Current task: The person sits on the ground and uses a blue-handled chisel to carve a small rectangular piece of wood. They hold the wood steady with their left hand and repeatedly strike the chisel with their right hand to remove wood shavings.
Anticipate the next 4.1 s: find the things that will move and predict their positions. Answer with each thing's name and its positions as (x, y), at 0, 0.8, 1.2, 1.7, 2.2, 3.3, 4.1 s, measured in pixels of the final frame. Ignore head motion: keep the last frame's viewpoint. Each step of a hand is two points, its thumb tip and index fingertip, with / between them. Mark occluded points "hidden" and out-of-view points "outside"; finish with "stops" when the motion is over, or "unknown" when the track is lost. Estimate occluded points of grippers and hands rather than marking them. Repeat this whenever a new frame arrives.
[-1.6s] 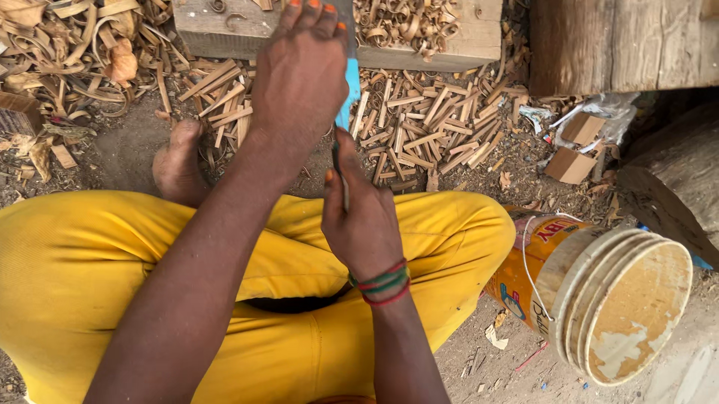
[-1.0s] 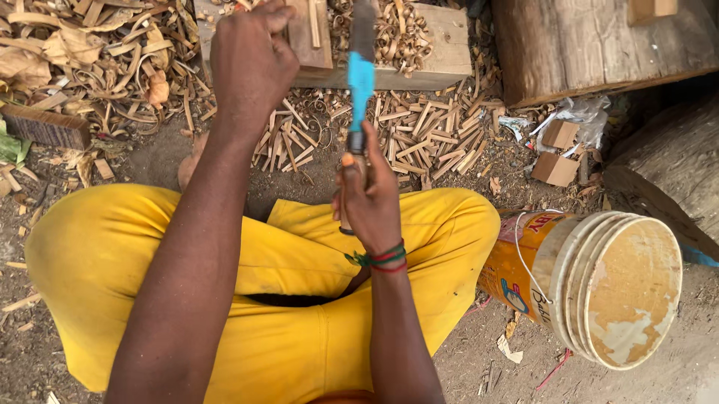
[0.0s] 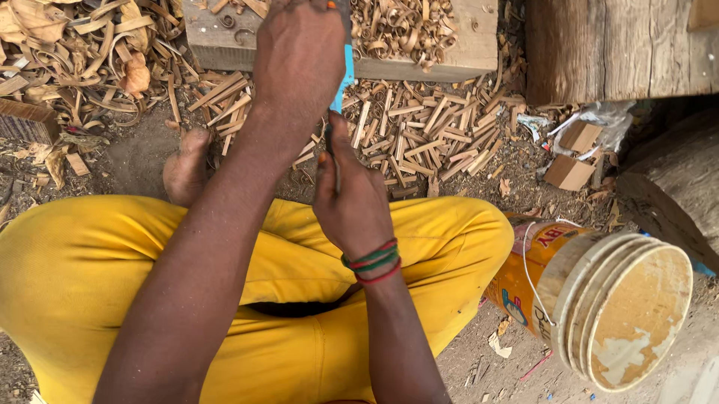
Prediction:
wide chisel with blue neck and wooden handle: (339, 85) (376, 150) (364, 148) (356, 149) (351, 145) stops
left hand: (321, 41)/(324, 22) (316, 63)/(335, 33) (305, 46)/(339, 24) (297, 52)/(341, 3) (302, 52)/(333, 7) stops
right hand: (324, 161)/(336, 114) (362, 222)/(380, 183) (354, 225)/(372, 182) (349, 227)/(364, 187) stops

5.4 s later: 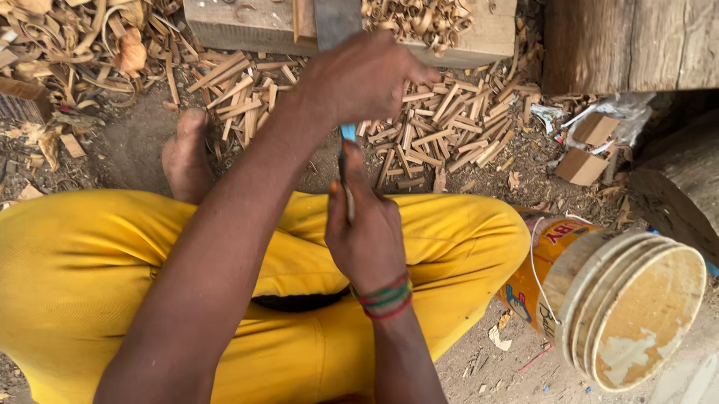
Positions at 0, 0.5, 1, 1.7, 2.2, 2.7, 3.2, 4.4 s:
wide chisel with blue neck and wooden handle: (347, 112) (337, 94) (391, 160) (369, 144) (367, 139) (357, 133) (355, 64) (372, 147)
left hand: (384, 95)/(433, 82) (361, 56)/(417, 43) (276, 3)/outside (253, 2)/outside (315, 33)/(327, 5) (344, 89)/(339, 61) (325, 49)/(329, 23) (305, 33)/(344, 2)
right hand: (334, 185)/(349, 137) (332, 171)/(349, 117) (372, 245)/(395, 200) (365, 228)/(379, 188) (363, 226)/(376, 180) (350, 212)/(362, 164) (330, 156)/(347, 103) (362, 232)/(382, 184)

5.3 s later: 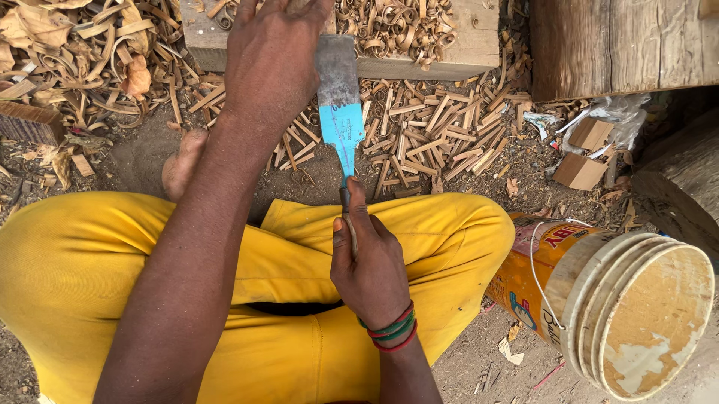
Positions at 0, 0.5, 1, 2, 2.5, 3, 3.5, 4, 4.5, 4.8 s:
wide chisel with blue neck and wooden handle: (344, 139) (337, 139) (337, 138) (327, 88) (347, 147) (343, 140) (343, 138) (341, 130) (333, 83) (350, 95)
left hand: (300, 57)/outside (297, 54)/outside (297, 51)/outside (321, 65)/(330, 10) (303, 56)/(315, 15) (298, 49)/(318, 18) (299, 46)/(315, 17) (332, 103)/(332, 77) (319, 46)/(324, 17) (288, 34)/(310, 4)
right hand: (340, 224)/(356, 178) (333, 226)/(347, 183) (333, 226)/(348, 181) (314, 163)/(329, 115) (344, 224)/(358, 186) (342, 222)/(356, 181) (342, 222)/(354, 180) (332, 214)/(347, 168) (313, 156)/(324, 110) (338, 175)/(358, 132)

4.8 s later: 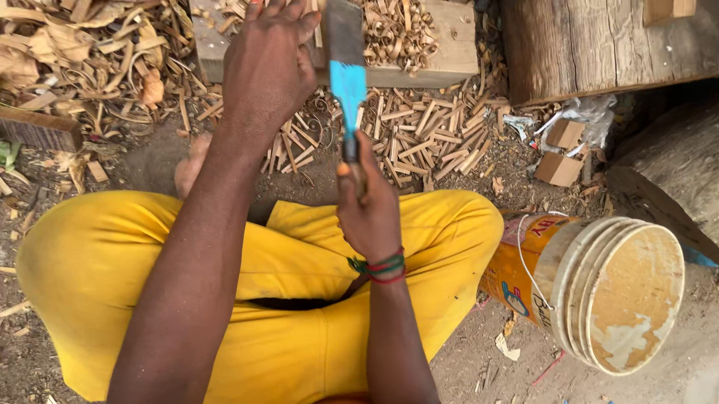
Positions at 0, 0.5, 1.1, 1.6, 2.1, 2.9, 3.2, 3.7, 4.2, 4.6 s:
wide chisel with blue neck and wooden handle: (349, 99) (359, 150) (356, 148) (347, 142) (338, 115) (357, 138) (343, 130) (342, 116) (327, 89) (371, 146)
left hand: (291, 50)/(311, 23) (317, 64)/(324, 40) (310, 59)/(319, 34) (296, 66)/(318, 33) (323, 88)/(324, 60) (286, 50)/(307, 21) (299, 59)/(320, 40) (329, 84)/(325, 64) (297, 69)/(322, 41) (309, 69)/(327, 47)
right hand: (340, 170)/(357, 132) (355, 215)/(368, 184) (354, 216)/(366, 185) (348, 209)/(359, 174) (332, 182)/(344, 141) (354, 206)/(365, 173) (344, 201)/(351, 166) (338, 183)/(345, 144) (322, 155)/(332, 113) (354, 215)/(375, 176)

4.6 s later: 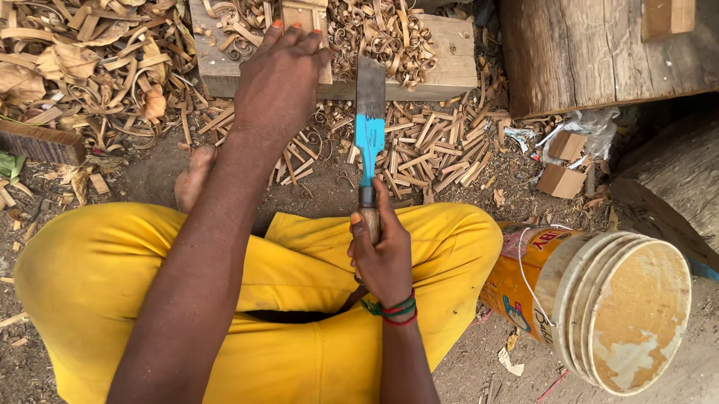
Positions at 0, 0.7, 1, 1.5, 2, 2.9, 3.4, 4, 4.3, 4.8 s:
wide chisel with blue neck and wooden handle: (370, 147) (356, 145) (351, 149) (345, 141) (341, 119) (351, 153) (347, 146) stops
thin rectangular wood strip: (317, 27) (320, 36) (320, 36) (319, 34) (319, 37) stops
left hand: (309, 73)/(327, 51) (307, 70)/(318, 44) (304, 79)/(318, 43) (298, 65)/(315, 39) (330, 99)/(329, 72) (315, 62)/(316, 48) (306, 67)/(318, 44) (306, 70)/(316, 43) (304, 72)/(318, 44) (331, 111)/(329, 89)
right hand: (353, 216)/(374, 177) (349, 219)/(365, 178) (350, 223)/(363, 180) (343, 219)/(358, 173) (333, 192)/(345, 145) (350, 223)/(361, 184) (346, 215)/(358, 177) (344, 219)/(355, 180) (342, 217)/(353, 180) (338, 213)/(350, 170)

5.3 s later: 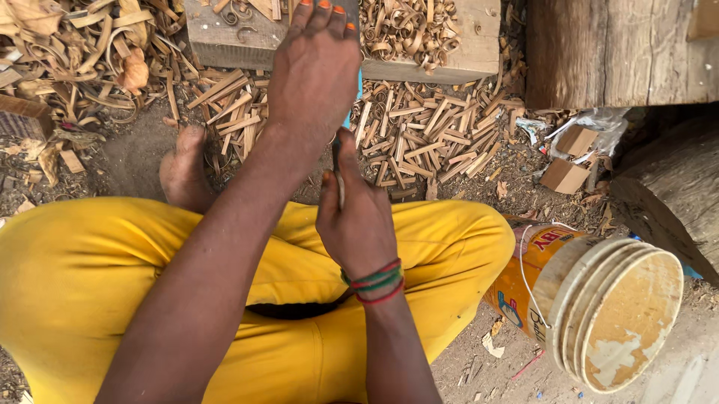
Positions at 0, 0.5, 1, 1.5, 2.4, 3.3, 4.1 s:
wide chisel with blue neck and wooden handle: (347, 95) (383, 130) (365, 156) (356, 148) (351, 111) (380, 157) (370, 154)
thin rectangular wood strip: (334, 13) (334, 13) (334, 7) (332, 5) outside (330, 5) (331, 16)
left hand: (335, 45)/(339, 10) (310, 50)/(332, 22) (317, 62)/(339, 24) (313, 53)/(338, 24) (334, 74)/(342, 42) (313, 60)/(336, 30) (300, 64)/(330, 24)
right hand: (329, 174)/(346, 125) (359, 203)/(382, 163) (360, 229)/(377, 194) (354, 226)/(367, 189) (344, 188)/(357, 141) (361, 226)/(379, 188) (363, 233)/(379, 194)

